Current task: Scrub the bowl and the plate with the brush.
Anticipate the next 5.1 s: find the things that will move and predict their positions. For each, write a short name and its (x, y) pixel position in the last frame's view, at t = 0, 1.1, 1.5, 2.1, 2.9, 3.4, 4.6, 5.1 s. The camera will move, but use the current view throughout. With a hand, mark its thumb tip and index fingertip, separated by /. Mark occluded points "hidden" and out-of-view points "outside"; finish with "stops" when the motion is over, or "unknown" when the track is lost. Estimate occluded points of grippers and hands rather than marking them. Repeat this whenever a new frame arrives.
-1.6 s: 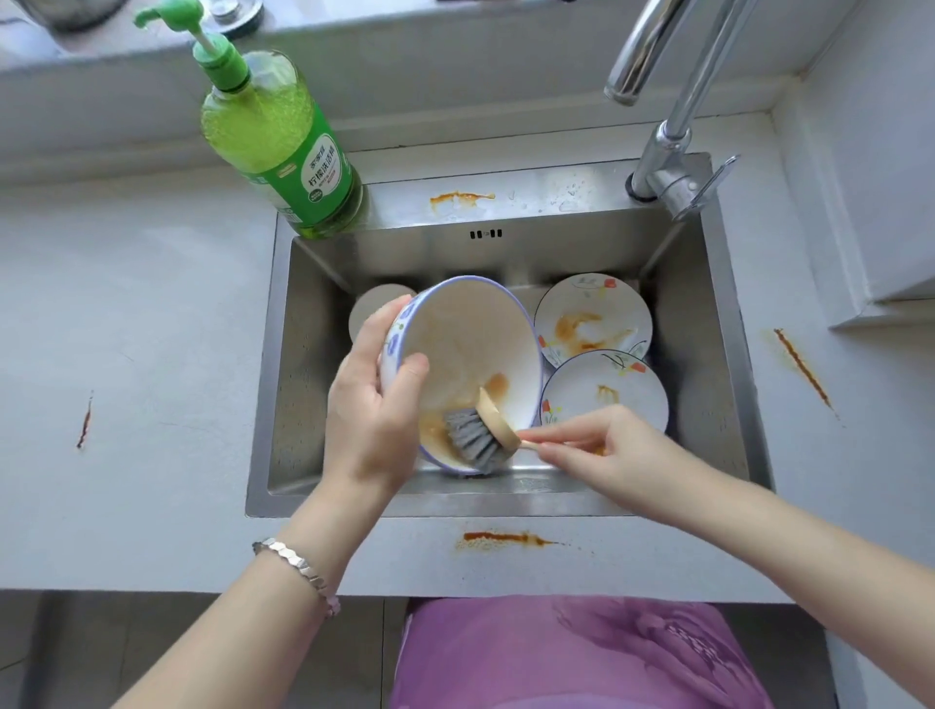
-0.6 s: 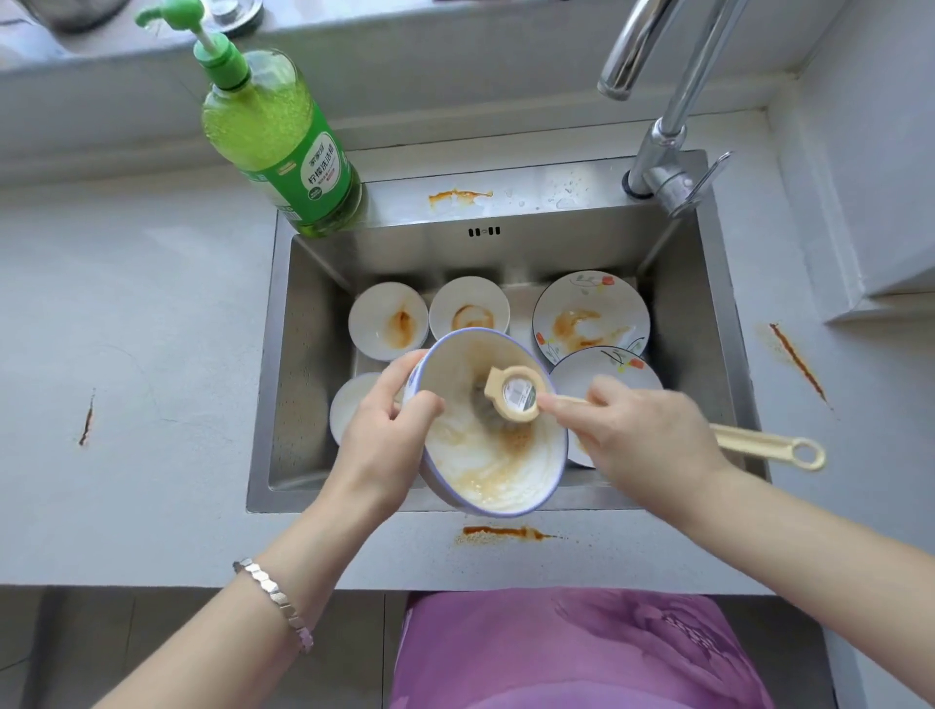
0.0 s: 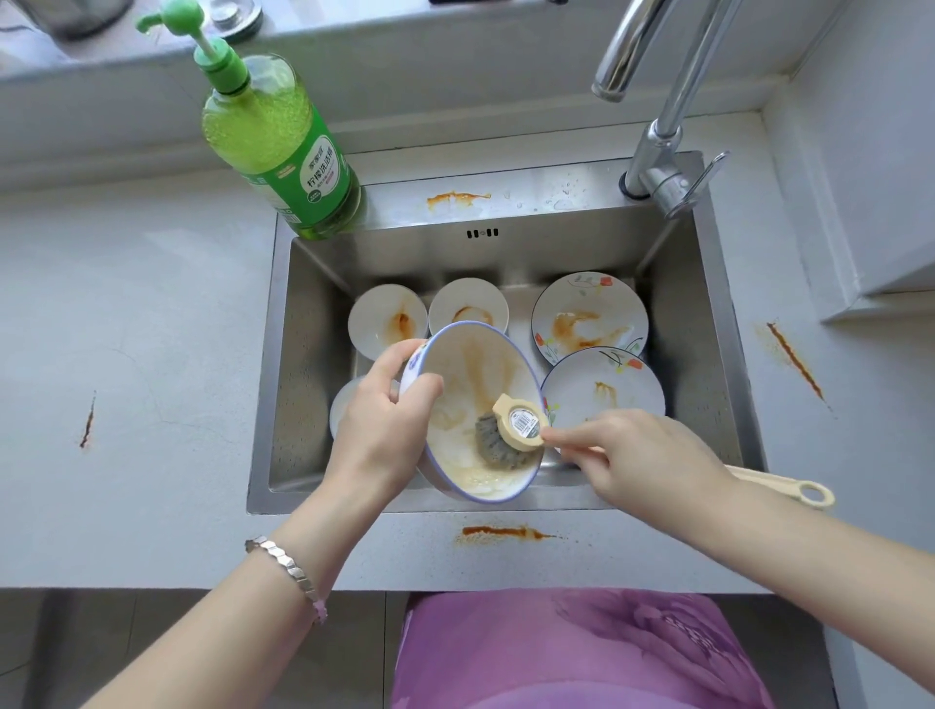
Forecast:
blue-rimmed floral bowl: (475, 412) (483, 422) (492, 409) (490, 390) (483, 385) (444, 393) (496, 410) (520, 417)
long-handled dish brush: (523, 428) (535, 382) (496, 375) (486, 353) (444, 380) (595, 360) (527, 411) (576, 355)
left hand: (440, 379)/(454, 347) (440, 394)/(443, 374) (459, 380)/(454, 355) (427, 367)/(442, 338) (412, 361)/(432, 337) (380, 376)/(392, 363) (504, 422)/(505, 411) (512, 450)/(519, 425)
right hand: (552, 431)/(515, 416) (570, 395)/(534, 370) (517, 411)/(493, 364) (502, 389)/(473, 361) (472, 420)/(437, 384) (570, 395)/(583, 360) (568, 446)/(534, 423) (604, 382)/(577, 355)

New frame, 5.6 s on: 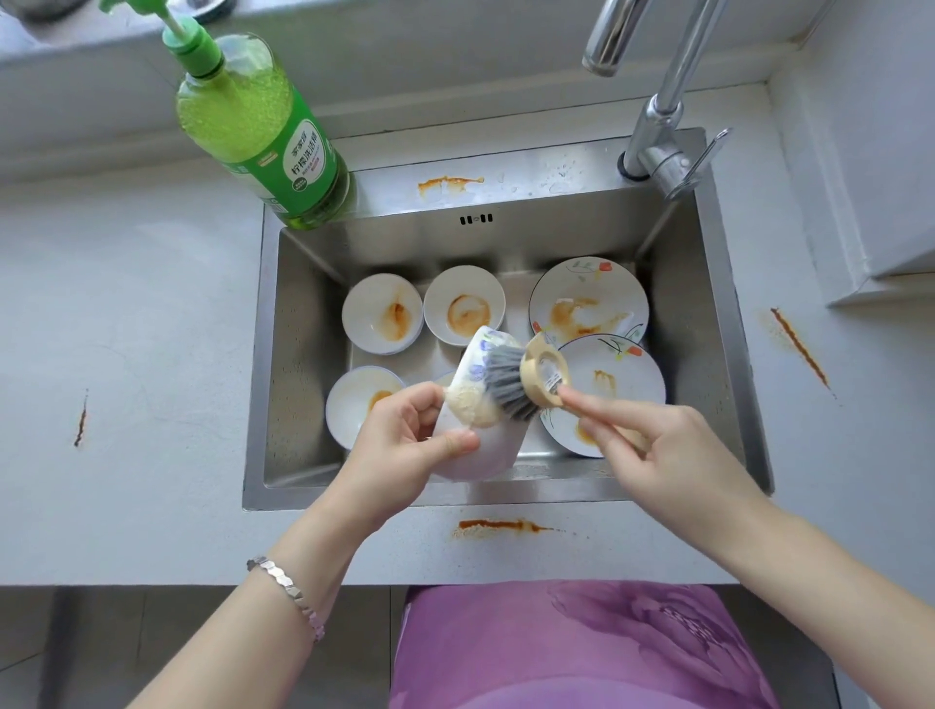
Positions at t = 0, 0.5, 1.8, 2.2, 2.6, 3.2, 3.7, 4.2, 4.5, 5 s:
blue-rimmed floral bowl: (484, 405) (526, 409) (473, 400) (467, 411) (463, 414) (449, 356) (434, 328) (416, 320) (424, 318) (456, 317)
long-handled dish brush: (538, 377) (579, 313) (560, 348) (526, 362) (519, 368) (567, 345) (544, 345) (503, 355) (522, 350) (565, 348)
left hand: (479, 438)/(482, 410) (472, 464)/(476, 428) (479, 441)/(469, 402) (463, 450)/(468, 404) (466, 454)/(464, 399) (410, 367)/(418, 333) (424, 318)/(417, 312) (417, 314)/(402, 309) (423, 307)/(408, 303) (425, 309)/(421, 298)
right hand: (576, 425)/(545, 394) (584, 450)/(562, 322) (586, 388)/(548, 364) (563, 402)/(519, 377) (564, 406)/(524, 383) (593, 376)/(573, 335) (559, 391)/(535, 344) (525, 410)/(493, 367) (540, 402)/(515, 351) (575, 387)/(561, 347)

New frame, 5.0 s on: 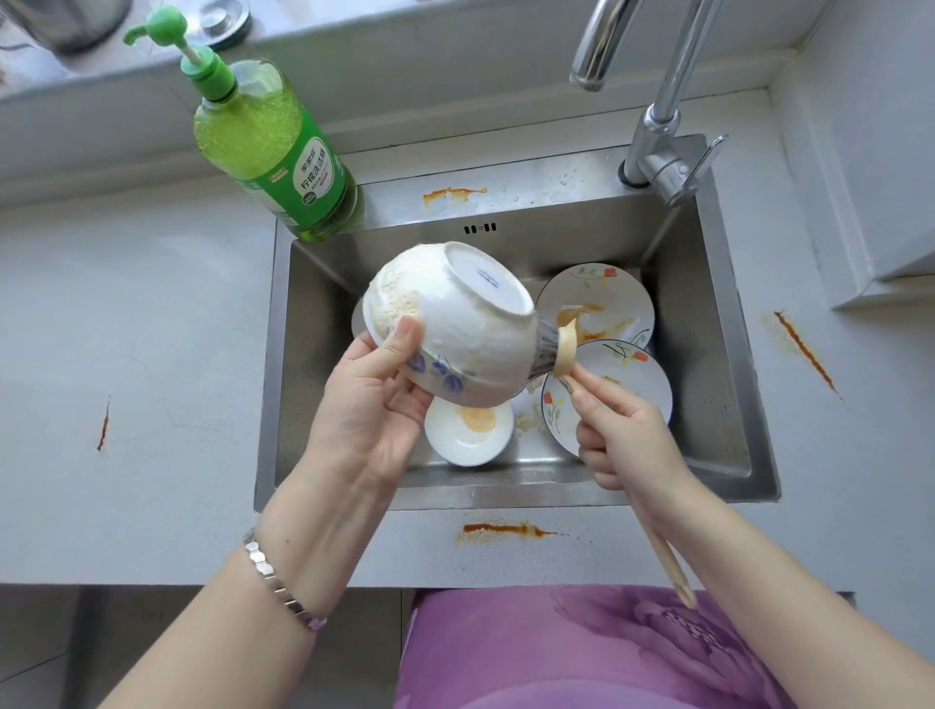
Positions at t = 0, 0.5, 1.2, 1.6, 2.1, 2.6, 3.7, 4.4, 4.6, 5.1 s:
blue-rimmed floral bowl: (451, 323) (436, 361) (434, 373) (452, 399) (440, 388) (475, 424) (473, 457) stops
white ceramic bowl: (472, 299) (472, 299) (472, 299) (472, 299) (472, 299) (472, 299) (462, 300) (502, 320) (533, 352) (484, 398)
long-handled dish brush: (562, 352) (504, 357) (520, 397) (521, 363) (509, 391) (580, 382) (542, 335) (602, 280) (625, 278) (573, 314)
left hand: (421, 316)/(418, 305) (436, 359)/(421, 350) (417, 363)/(406, 354) (433, 384)/(425, 371) (422, 370)/(417, 359) (467, 439)/(462, 424) (459, 346)/(444, 326) (451, 376)/(457, 317) (474, 397)/(480, 326) (445, 387)/(426, 332)
right hand: (573, 391)/(559, 352) (526, 398)/(500, 352) (542, 428)/(521, 391) (539, 399)/(522, 357) (527, 421)/(511, 388) (590, 407)/(583, 381) (552, 358)/(540, 332) (578, 318)/(604, 273) (606, 355)/(615, 289) (617, 348)/(579, 332)

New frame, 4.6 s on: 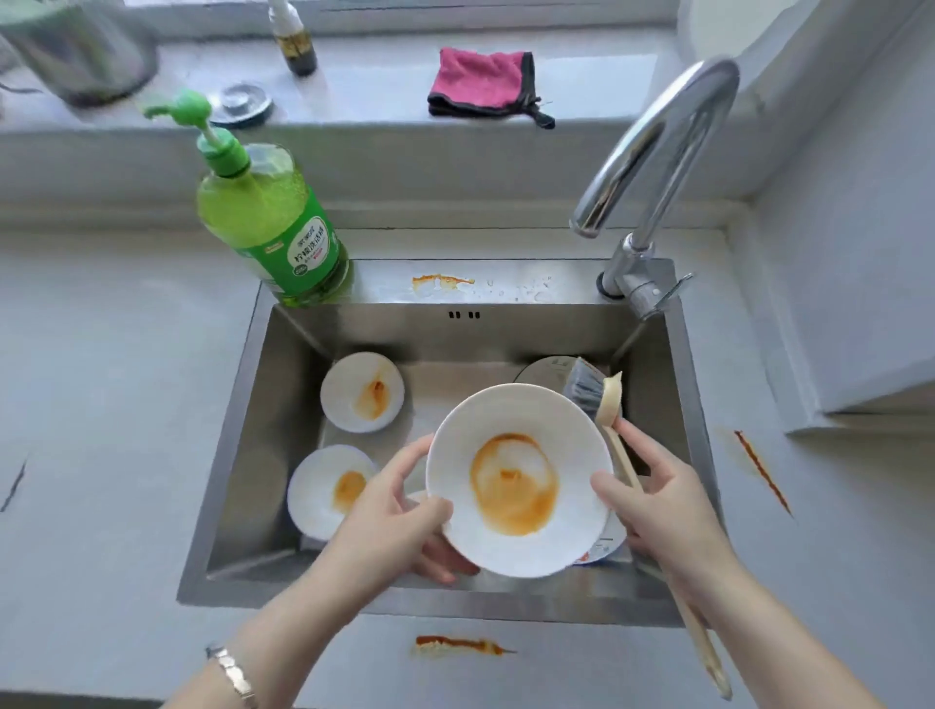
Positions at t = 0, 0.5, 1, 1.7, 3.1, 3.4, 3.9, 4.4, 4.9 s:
white ceramic bowl: (519, 479) (467, 536) (474, 521) (465, 512) (429, 496) (442, 508) (452, 534) (497, 486) (424, 468)
long-handled dish brush: (606, 401) (559, 439) (479, 464) (489, 488) (460, 535) (435, 538) (555, 439) (575, 429) (509, 457)
left hand: (448, 506)/(462, 431) (422, 503)/(407, 436) (430, 485)/(436, 427) (421, 485)/(433, 429) (383, 483)/(389, 407) (398, 496)/(404, 424) (400, 488)/(424, 441) (481, 503)/(440, 415) (372, 459)/(350, 390)
right hand: (585, 473)/(597, 411) (599, 477)/(564, 459) (517, 480)/(477, 461) (530, 494)/(490, 476) (502, 539)/(469, 539) (474, 548)/(438, 542) (543, 490)/(555, 438) (544, 504)/(562, 439) (546, 499)/(514, 461)

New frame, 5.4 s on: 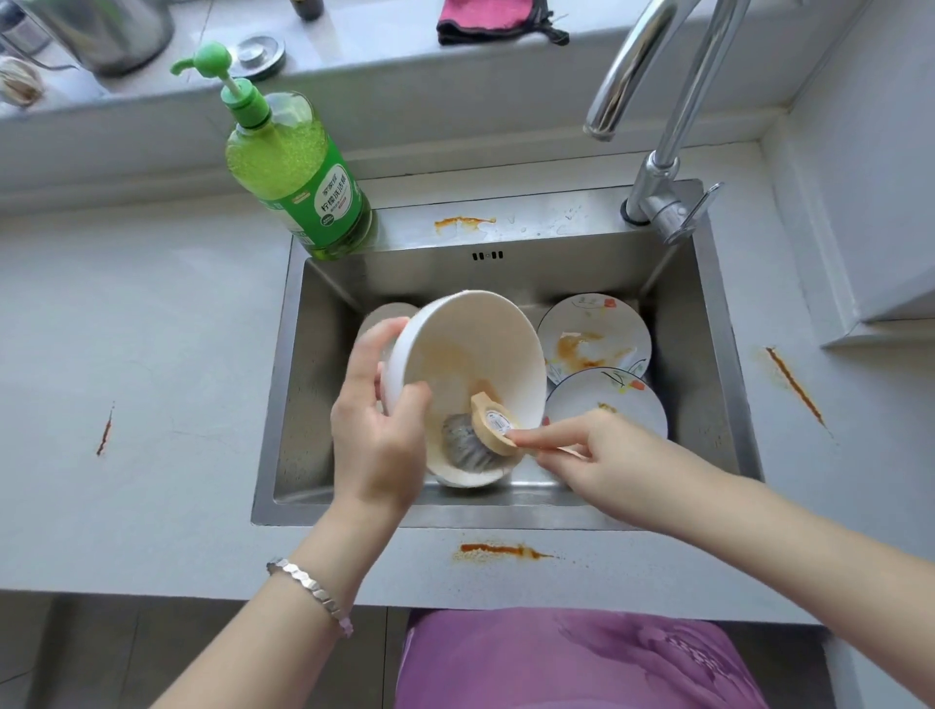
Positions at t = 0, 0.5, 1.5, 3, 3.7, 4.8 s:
white ceramic bowl: (466, 386) (481, 401) (493, 427) (505, 459) (524, 425) (512, 429)
long-handled dish brush: (491, 430) (467, 443) (518, 449) (524, 386) (607, 372) (562, 415)
left hand: (422, 380)/(419, 322) (449, 391)/(445, 343) (465, 391)/(461, 353) (433, 391)/(457, 394) (459, 394)/(482, 386) (512, 459)/(518, 428)
right hand: (527, 445)/(486, 436) (503, 455)/(462, 445) (567, 452)/(515, 427) (577, 412)/(532, 394) (583, 416)/(582, 383) (601, 446)/(566, 433)

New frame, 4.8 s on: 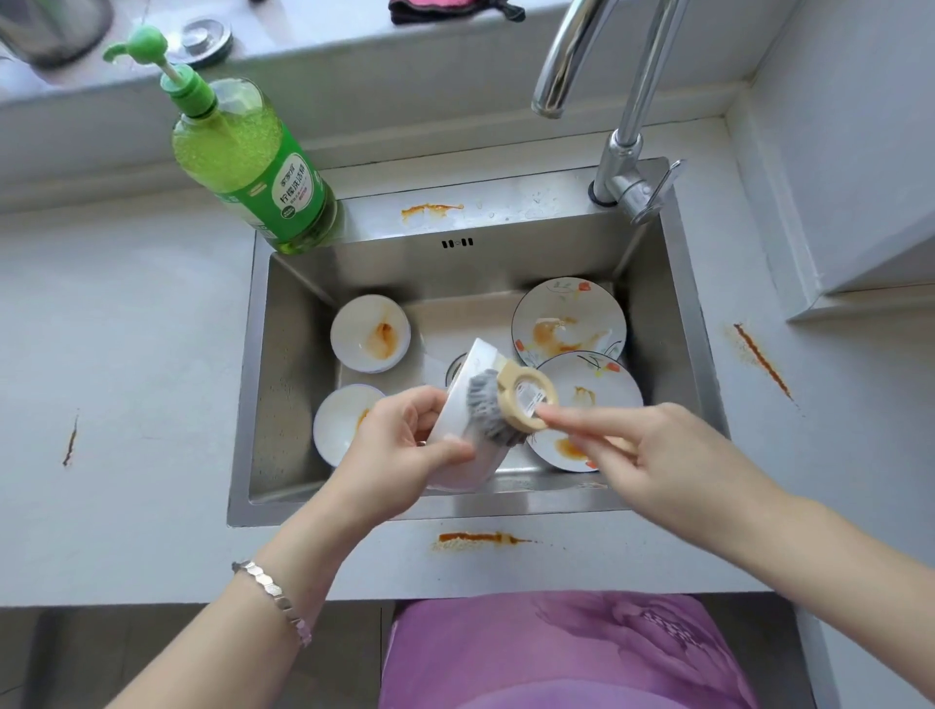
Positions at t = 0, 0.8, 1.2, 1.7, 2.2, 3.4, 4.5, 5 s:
white ceramic bowl: (475, 417) (476, 426) (481, 382) (522, 425) (464, 414) (457, 432) (439, 357) (440, 372)
long-handled dish brush: (522, 401) (526, 364) (569, 362) (572, 338) (542, 358) (525, 363) (514, 342) (514, 350)
left hand: (475, 447)/(481, 415) (463, 468)/(468, 442) (465, 445)/(461, 408) (474, 434)/(484, 417) (474, 435)/(470, 409) (457, 465)/(456, 438) (422, 342)/(420, 325) (421, 350)/(420, 335)
right hand: (562, 429)/(524, 418) (564, 400)/(522, 380) (545, 431)/(559, 368) (574, 466)/(552, 359) (577, 392)/(545, 360) (557, 395)/(523, 388) (547, 375)/(520, 336) (544, 391)/(517, 354)

